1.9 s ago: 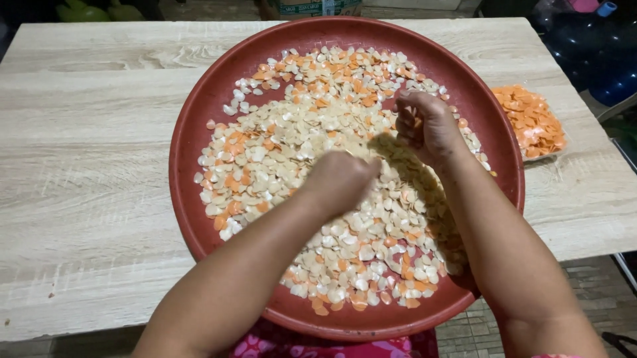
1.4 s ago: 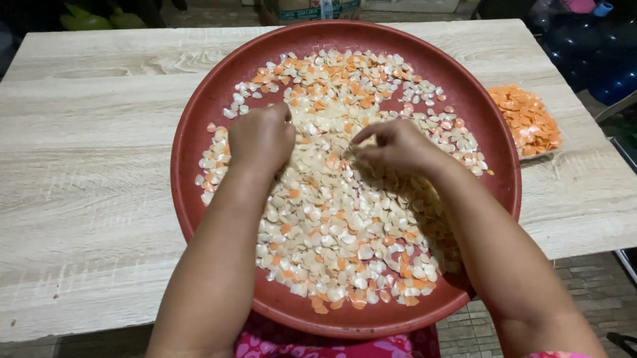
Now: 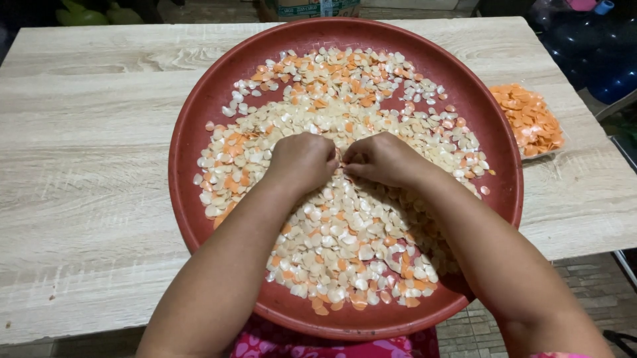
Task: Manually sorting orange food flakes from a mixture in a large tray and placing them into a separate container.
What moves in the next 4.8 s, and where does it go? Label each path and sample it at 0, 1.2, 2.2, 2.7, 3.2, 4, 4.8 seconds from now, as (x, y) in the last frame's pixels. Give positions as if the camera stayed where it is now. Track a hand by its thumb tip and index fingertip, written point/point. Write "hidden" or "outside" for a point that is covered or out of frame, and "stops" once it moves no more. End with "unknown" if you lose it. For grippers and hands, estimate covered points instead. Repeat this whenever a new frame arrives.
left hand: (338, 165)/(331, 167) (350, 170)/(349, 168) (309, 116)/(319, 122) (346, 170)/(341, 170) (334, 131)/(335, 133) (303, 98)/(311, 114) (322, 182)/(319, 180)
right hand: (348, 173)/(346, 166) (376, 140)/(371, 131) (354, 184)/(351, 177) (403, 121)/(391, 118) (352, 172)/(343, 164) (384, 111)/(381, 109) (351, 133)/(349, 129)

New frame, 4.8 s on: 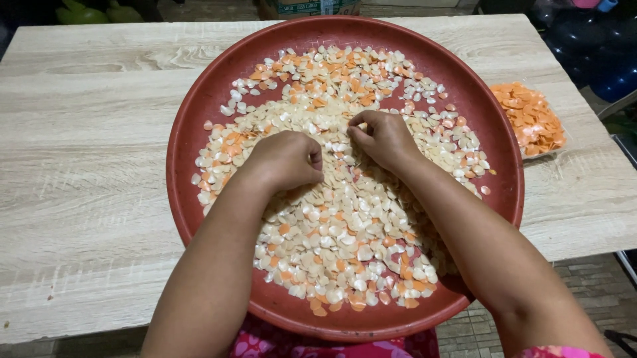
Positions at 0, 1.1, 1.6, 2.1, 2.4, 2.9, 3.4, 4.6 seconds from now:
left hand: (320, 182)/(317, 180) (323, 137)/(316, 144) (290, 204)/(290, 194) (297, 129)/(297, 127) (246, 91)/(264, 87) (312, 145)/(322, 138) (310, 151)/(315, 144) (305, 148)/(303, 146)
right hand: (350, 132)/(348, 128) (314, 192)/(313, 188) (368, 124)/(361, 127) (381, 107)/(383, 114) (376, 108)/(381, 117) (350, 164)/(337, 155) (345, 148)/(340, 137) (391, 102)/(379, 110)

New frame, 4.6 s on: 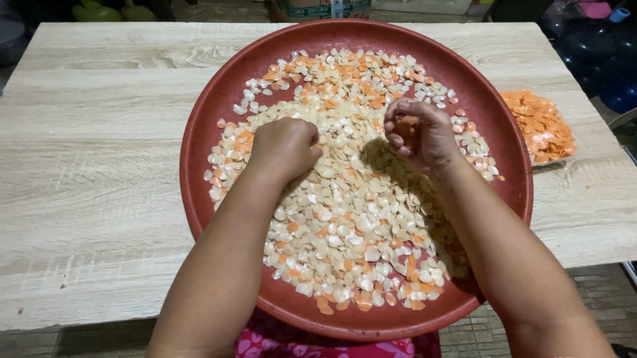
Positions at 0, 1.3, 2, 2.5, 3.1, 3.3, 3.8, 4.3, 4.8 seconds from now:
handful of orange flakes: (406, 126) hidden hidden hidden hidden hidden hidden (364, 165) (353, 173)
left hand: (315, 150)/(313, 148) (345, 139)/(347, 140) (349, 180)/(348, 178) (358, 163)/(353, 168) (322, 109)/(326, 119) (324, 111)/(333, 118) (323, 109)/(333, 116) (312, 97)/(333, 105) (323, 111)/(374, 99)
right hand: (402, 107)/(390, 114) (388, 201)/(388, 201) (378, 199)/(373, 191) (398, 127)/(396, 129) (358, 163)/(352, 155) (355, 165)/(353, 159) (353, 174)/(352, 166) (358, 134)/(337, 145) (358, 126)/(340, 152)

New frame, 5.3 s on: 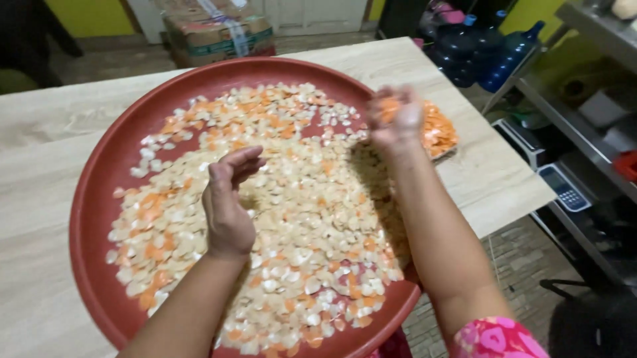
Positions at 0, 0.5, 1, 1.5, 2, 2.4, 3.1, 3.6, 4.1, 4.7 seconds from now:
handful of orange flakes: (388, 109) (470, 119) hidden hidden hidden hidden hidden hidden hidden hidden
left hand: (208, 171)/(257, 151) (214, 169)/(261, 157) (224, 171)/(270, 160) (234, 168)/(275, 166) (254, 163)/(263, 159) (229, 157)/(236, 151) (236, 175)/(242, 166) (238, 187)/(254, 181) (248, 198)/(249, 196) (247, 195)/(246, 201)
right hand: (402, 83)/(389, 91) (509, 111)/(486, 105) (492, 87)/(459, 84) (412, 84)/(421, 86) (398, 81)/(408, 73) (333, 135)/(342, 134) (293, 165)/(291, 162) (280, 251)/(263, 233) (323, 186)/(316, 177) (291, 207)/(290, 202)

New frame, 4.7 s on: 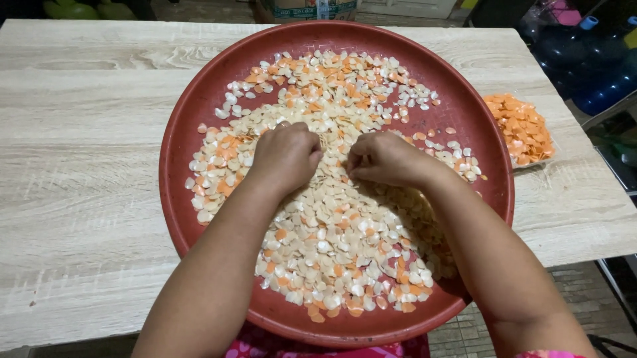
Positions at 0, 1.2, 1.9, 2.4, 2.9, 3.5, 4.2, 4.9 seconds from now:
left hand: (318, 156)/(315, 162) (308, 144)/(308, 143) (319, 158)/(317, 151) (315, 135)/(318, 139) (304, 124)/(312, 129) (307, 156)/(307, 158) (278, 104)/(290, 113) (345, 177)/(351, 173)
right hand: (356, 180)/(357, 174) (343, 158)/(339, 150) (376, 124)/(365, 124) (358, 130)/(356, 131) (343, 146)/(340, 139) (350, 135)/(345, 133) (316, 170)/(311, 159) (393, 104)/(383, 109)

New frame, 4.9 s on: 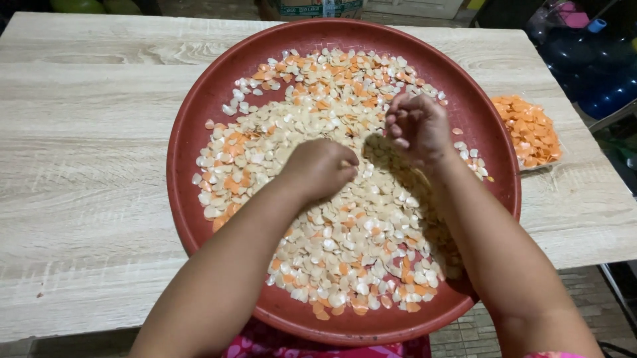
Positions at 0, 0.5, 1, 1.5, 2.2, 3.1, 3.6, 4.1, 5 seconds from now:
left hand: (353, 175)/(359, 171) (294, 126)/(297, 125) (318, 136)/(318, 132) (349, 174)/(353, 171) (353, 177)/(350, 176) (324, 120)/(328, 128) (316, 101)/(324, 120) (352, 126)/(352, 137) (316, 195)/(322, 192)
right hand: (402, 103)/(392, 107) (370, 178)/(364, 162) (347, 162)/(340, 152) (363, 160)/(368, 155) (378, 152)/(376, 145) (396, 116)/(393, 122) (343, 175)/(337, 170) (382, 148)/(378, 141) (364, 129)/(368, 126)

